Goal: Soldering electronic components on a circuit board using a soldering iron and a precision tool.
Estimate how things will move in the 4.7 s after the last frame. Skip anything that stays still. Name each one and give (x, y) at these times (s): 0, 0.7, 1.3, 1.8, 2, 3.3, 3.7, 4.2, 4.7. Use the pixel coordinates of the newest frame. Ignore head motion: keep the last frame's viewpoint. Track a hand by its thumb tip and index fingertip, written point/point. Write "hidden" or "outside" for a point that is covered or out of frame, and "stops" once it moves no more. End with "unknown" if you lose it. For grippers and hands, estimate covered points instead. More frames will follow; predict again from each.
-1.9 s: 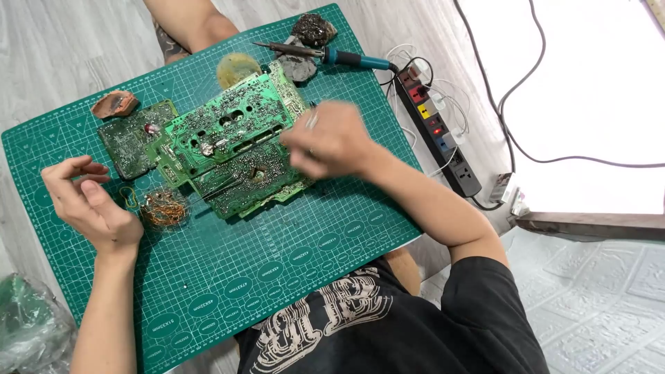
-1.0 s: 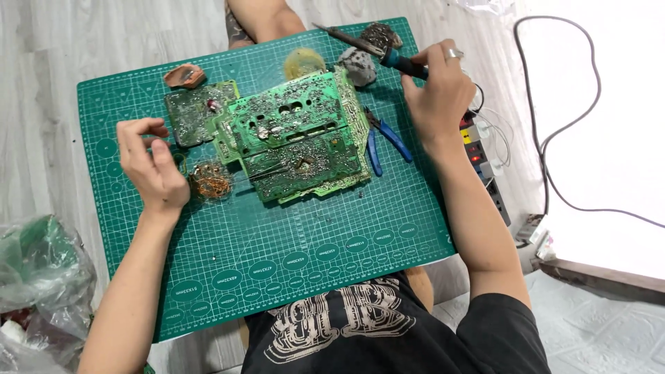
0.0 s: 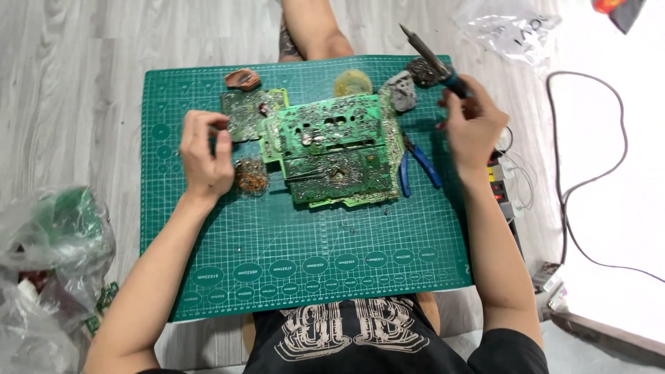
teal and black soldering iron: (453, 82) (432, 88) (521, 10) outside (451, 70) (399, 139) stops
black tweezers: (303, 178) (303, 178) (300, 175) (255, 164) (204, 121) (264, 140) stops
left hand: (225, 130)/(231, 120) (263, 174)/(256, 161) (276, 174)/(277, 170) (247, 156)/(252, 153) (196, 131)/(205, 125) (238, 144)/(251, 140) (240, 143)/(256, 140) (245, 143)/(259, 140) (246, 143)/(258, 139)
right hand: (446, 92)/(452, 75) (440, 100)/(453, 72) outside outside (490, 59)/(488, 70) (423, 111)/(418, 125) (417, 119)/(407, 129) (410, 119)/(410, 129) (410, 118)/(411, 128)

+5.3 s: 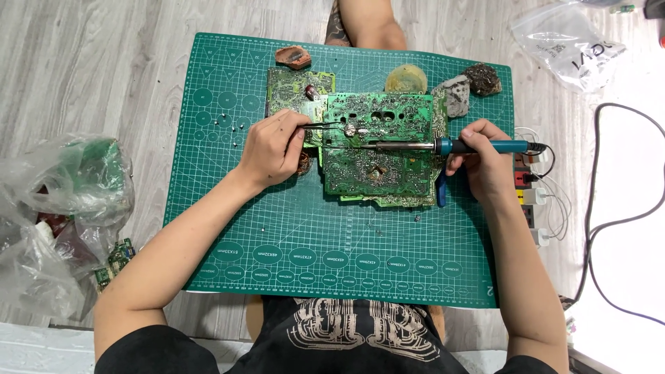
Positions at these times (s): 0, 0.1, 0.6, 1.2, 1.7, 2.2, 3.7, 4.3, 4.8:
teal and black soldering iron: (447, 146) (446, 147) (450, 146) (454, 148) (461, 154) (459, 152) (469, 154) (463, 151) (453, 155)
right hand: (467, 129)/(464, 138) (467, 130)/(463, 139) (468, 131)/(467, 139) (469, 141)/(470, 139) (473, 147)/(478, 146) (472, 146)/(476, 147) (493, 139)/(491, 149) (483, 139)/(486, 138) (461, 144)/(477, 132)

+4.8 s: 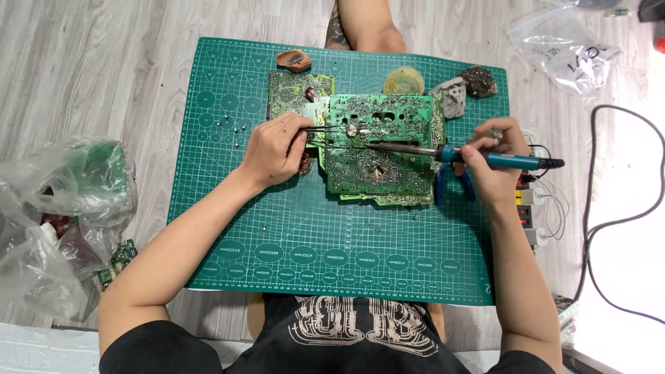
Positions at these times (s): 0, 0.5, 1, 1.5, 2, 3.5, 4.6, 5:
right hand: (460, 145)/(476, 132) (476, 137)/(478, 135) (454, 158)/(460, 150) (457, 162)/(461, 153) (458, 159)/(465, 153) (462, 153)/(473, 144) (460, 150)/(466, 142) (463, 147)/(466, 140)

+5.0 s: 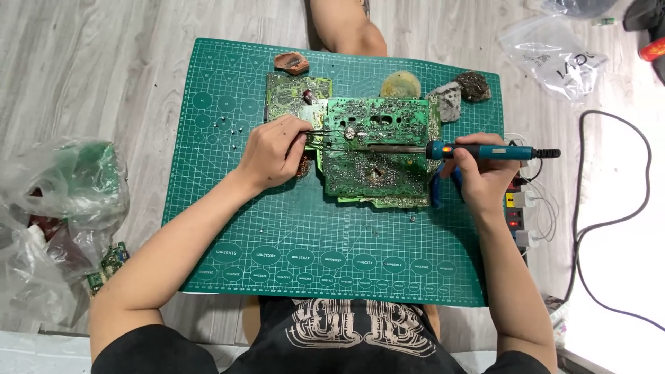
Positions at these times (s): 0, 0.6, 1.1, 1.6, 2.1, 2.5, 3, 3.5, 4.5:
teal and black soldering iron: (443, 151) (445, 147) (443, 148) (456, 146) (444, 144) (444, 146) (446, 146) (455, 132) (453, 144)
black tweezers: (316, 132) (317, 132) (316, 132) (317, 133) (322, 140) (321, 139) (321, 138) (305, 120) (315, 124)
right hand: (456, 148)/(459, 142) (463, 144)/(462, 138) (457, 145)/(460, 139) (482, 132)/(477, 144) (468, 128)/(462, 141) (468, 128)/(464, 143) (470, 127)/(466, 142) (479, 112)/(471, 125) (484, 120)/(471, 134)

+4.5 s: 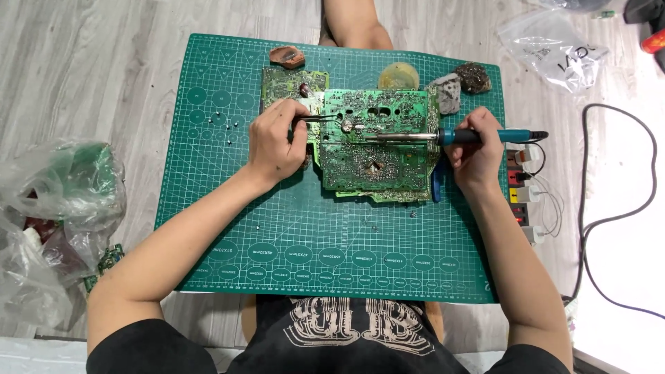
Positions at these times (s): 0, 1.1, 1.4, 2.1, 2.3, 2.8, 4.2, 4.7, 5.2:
teal and black soldering iron: (449, 137) (450, 132) (454, 133) (456, 133) (456, 134) (454, 135) (466, 134) (464, 134) (482, 116)
right hand: (479, 113)/(467, 128) (478, 110)/(468, 125) (485, 111)/(474, 125) (485, 112)/(476, 125) (485, 111)/(477, 125) (483, 114)/(474, 129) (501, 112)/(488, 127) (497, 111)/(486, 126) (514, 110)/(500, 117)

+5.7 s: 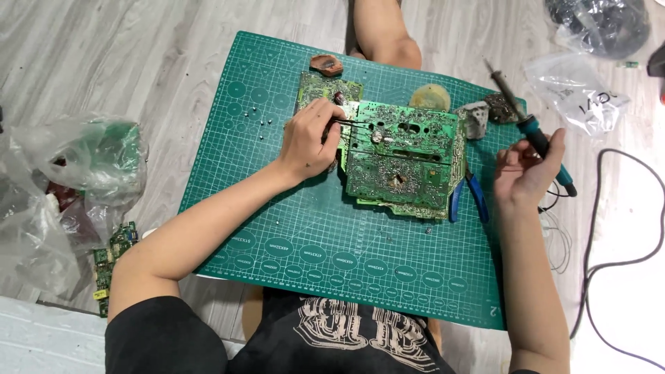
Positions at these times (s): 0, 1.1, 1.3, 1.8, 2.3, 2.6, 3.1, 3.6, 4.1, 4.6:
teal and black soldering iron: (530, 128) (544, 136) (539, 131) (466, 42) (439, 33) (437, 43) (438, 50) (440, 52) (441, 56) (456, 56)
black tweezers: (346, 122) (318, 147) stops
left hand: (337, 124)/(341, 119) (560, 177)/(571, 144) (558, 159)/(559, 152) (481, 76)/(489, 68) (445, 68)/(456, 61) (444, 80)/(453, 74) (450, 88)/(461, 82) (453, 98)/(467, 89) (453, 101)/(468, 97) (468, 104)/(481, 103)
right hand: (567, 134)/(540, 143) (575, 169)/(532, 159) (565, 182)/(516, 172) outside (569, 231)/(557, 206) (554, 226)/(552, 204) (547, 224)/(565, 214) (543, 221)/(561, 213) (541, 224)/(556, 218) (539, 226)/(554, 217)

